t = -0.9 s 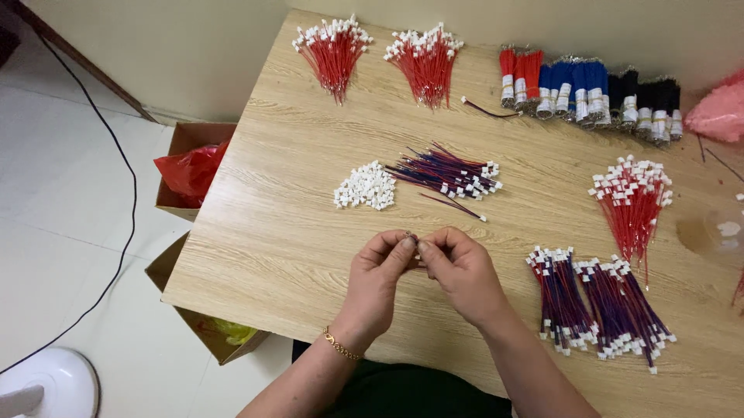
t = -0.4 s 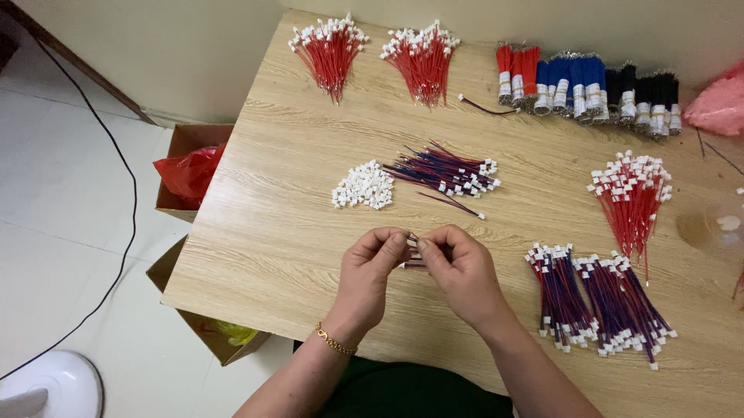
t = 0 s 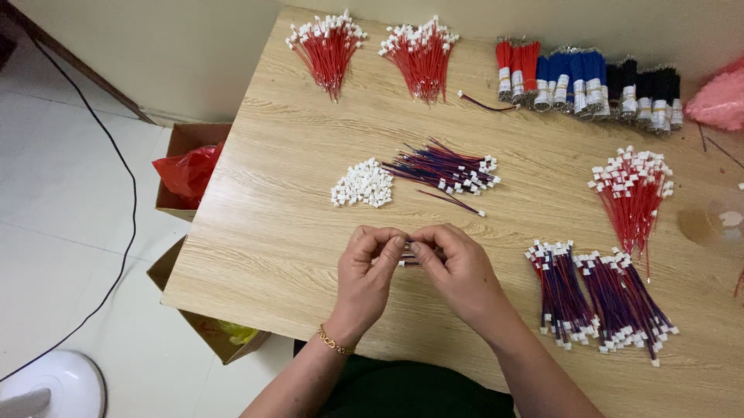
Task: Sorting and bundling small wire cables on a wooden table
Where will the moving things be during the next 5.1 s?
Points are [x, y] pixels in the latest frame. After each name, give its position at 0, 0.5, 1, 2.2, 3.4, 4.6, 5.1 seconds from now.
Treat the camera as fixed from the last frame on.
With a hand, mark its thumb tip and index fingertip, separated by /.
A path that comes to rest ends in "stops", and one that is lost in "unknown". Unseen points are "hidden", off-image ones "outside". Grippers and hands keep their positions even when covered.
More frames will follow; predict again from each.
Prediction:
small white plastic connector: hidden hidden hidden [374, 202] [405, 240] stops
left hand: [399, 236]/[404, 234] [398, 236]/[409, 238] [398, 239]/[401, 244] [378, 207]/[372, 205] [393, 234]/[401, 230] [393, 239]/[403, 234] [398, 242]/[405, 236]
right hand: [414, 241]/[410, 238] [416, 245]/[416, 246] [413, 249]/[412, 252] [422, 241]/[418, 243] [416, 251]/[417, 256] stops

